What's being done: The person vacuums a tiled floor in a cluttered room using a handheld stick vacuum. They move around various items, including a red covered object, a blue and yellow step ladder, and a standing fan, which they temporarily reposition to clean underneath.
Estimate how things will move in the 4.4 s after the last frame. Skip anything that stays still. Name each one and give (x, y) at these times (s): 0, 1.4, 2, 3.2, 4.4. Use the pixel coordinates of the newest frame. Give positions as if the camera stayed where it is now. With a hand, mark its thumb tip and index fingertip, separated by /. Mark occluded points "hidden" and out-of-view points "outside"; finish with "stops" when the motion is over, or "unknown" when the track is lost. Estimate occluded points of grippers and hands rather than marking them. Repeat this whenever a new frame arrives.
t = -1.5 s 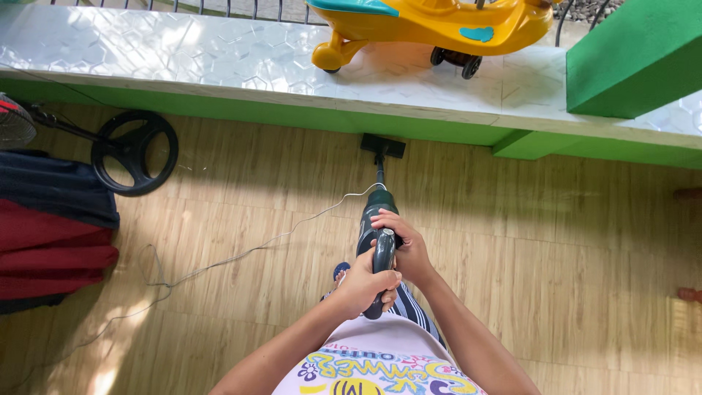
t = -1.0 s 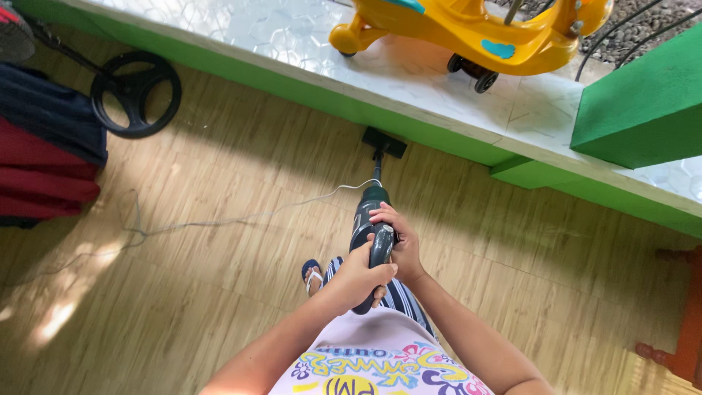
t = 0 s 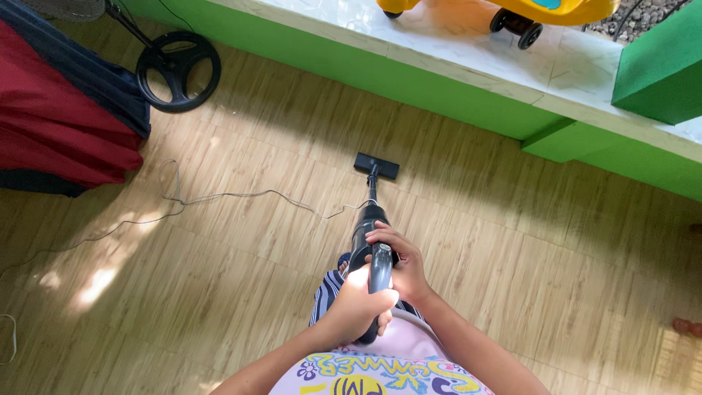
black stick vacuum cleaner: (371, 222) (346, 147) (313, 161) (363, 169) (490, 130)
left hand: (392, 295)/(389, 290) (364, 182)/(357, 180) (314, 204)/(311, 196) (348, 216)/(348, 203) (506, 157)/(498, 152)
right hand: (367, 259)/(370, 241) (372, 165)/(352, 176) (347, 183)/(321, 193) (379, 196)/(360, 194) (486, 159)/(468, 155)

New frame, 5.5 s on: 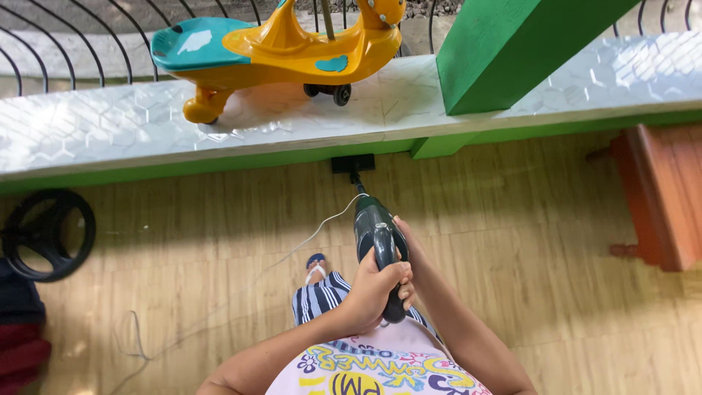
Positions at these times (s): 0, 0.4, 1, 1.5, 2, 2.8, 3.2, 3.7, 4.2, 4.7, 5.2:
black stick vacuum cleaner: (373, 219) (444, 221) (467, 215) (445, 257) (391, 347) (354, 306) (347, 264) (348, 316) outside outside outside
left hand: (406, 267)/(397, 259) (500, 275)/(486, 263) (533, 266)/(518, 255) (502, 315)/(490, 309) outside (385, 378)/(378, 369) (377, 324)/(370, 318) outside/(368, 387) outside outside outside
right hand: (398, 218)/(382, 237) (461, 222)/(448, 238) (484, 217)/(466, 232) (462, 255)/(435, 271) (408, 335)/(384, 347) (374, 297)/(354, 313) (365, 260)/(349, 276) (373, 310)/(352, 329) outside outside outside

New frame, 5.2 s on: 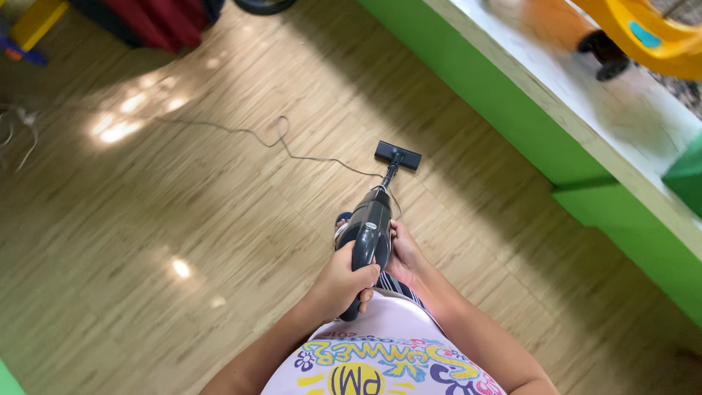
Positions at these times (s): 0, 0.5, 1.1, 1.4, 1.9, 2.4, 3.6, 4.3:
black stick vacuum cleaner: (374, 213) (288, 173) (236, 75) outside outside outside outside outside
left hand: (378, 268)/(374, 262) (291, 215)/(289, 213) (237, 89)/(236, 92) outside outside outside outside outside
right hand: (387, 220)/(371, 225) (317, 178)/(303, 191) (272, 93)/(262, 103) (266, 19)/(258, 31) outside outside outside outside

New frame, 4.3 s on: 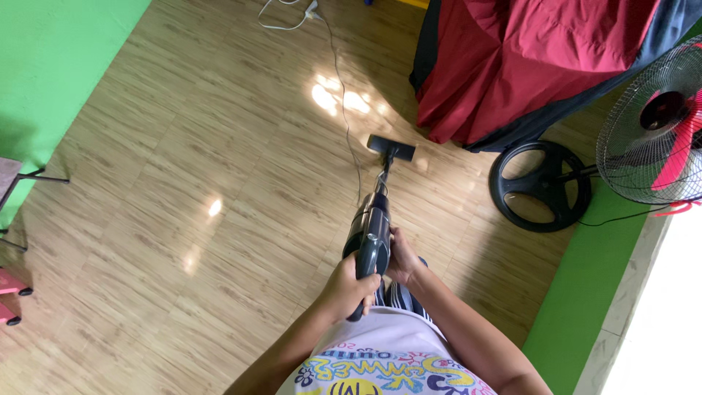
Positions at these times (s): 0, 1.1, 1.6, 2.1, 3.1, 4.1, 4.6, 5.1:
black stick vacuum cleaner: (373, 217) (371, 44) outside outside outside outside outside outside
left hand: (380, 277)/(377, 268) (378, 61)/(375, 65) outside outside outside outside outside outside
right hand: (388, 226)/(370, 234) (385, 69)/(366, 76) (346, 0)/(326, 8) outside outside outside outside outside

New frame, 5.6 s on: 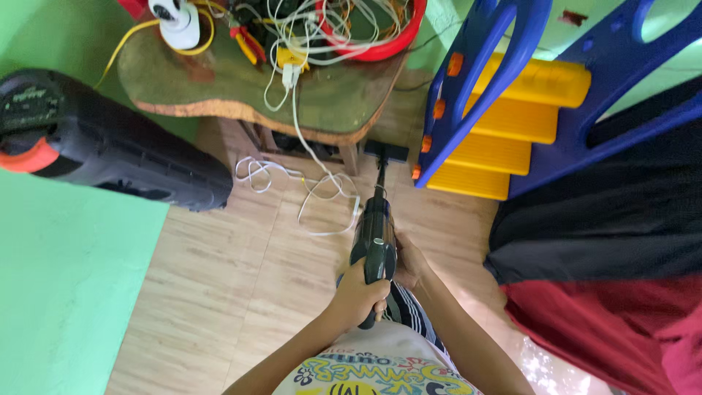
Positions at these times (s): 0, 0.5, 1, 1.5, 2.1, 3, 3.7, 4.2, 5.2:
black stick vacuum cleaner: (375, 222) (407, 130) (418, 76) (435, 44) (436, 40) (435, 55) (372, 198) (365, 279) outside
left hand: (388, 285)/(383, 277) (428, 168)/(418, 161) (436, 116)/(430, 111) (459, 76)/(451, 73) (461, 60)/(458, 57) (463, 84)/(457, 78) (381, 250)/(377, 237) (371, 367)/(371, 347) outside
right hand: (396, 229)/(377, 232) (419, 146)/(398, 151) (432, 103)/(413, 108) (446, 70)/(429, 78) (447, 69)/(429, 73) (447, 87)/(428, 94) (392, 210)/(374, 210) (384, 268)/(361, 278) outside

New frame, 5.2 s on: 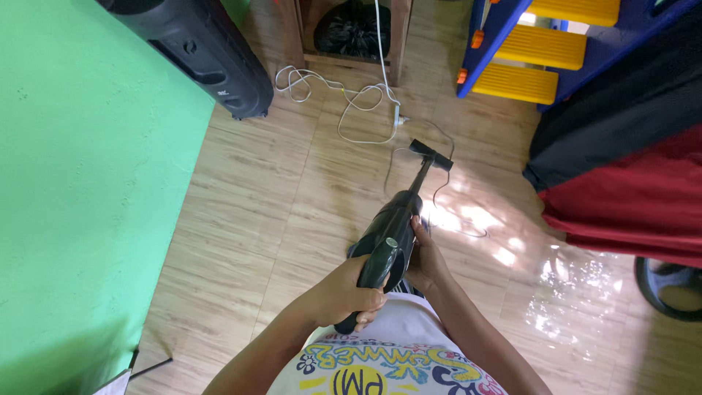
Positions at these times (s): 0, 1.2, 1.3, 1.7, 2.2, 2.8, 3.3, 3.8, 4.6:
black stick vacuum cleaner: (396, 219) outside outside outside outside outside outside outside outside
thin grey vacuum power cord: (439, 194) (447, 288) (446, 287) (449, 324) (402, 343) (423, 335) (411, 330) (429, 325) (541, 326)
left hand: (386, 301)/(380, 285) outside outside outside outside outside outside outside outside
right hand: (417, 216)/(397, 221) (397, 319)/(392, 324) (394, 321)/(390, 325) (478, 289)/(477, 293) (400, 332)/(393, 332) (438, 309)/(438, 310) (423, 306)/(420, 279) (418, 349)/(409, 337) (523, 344)/(516, 341)

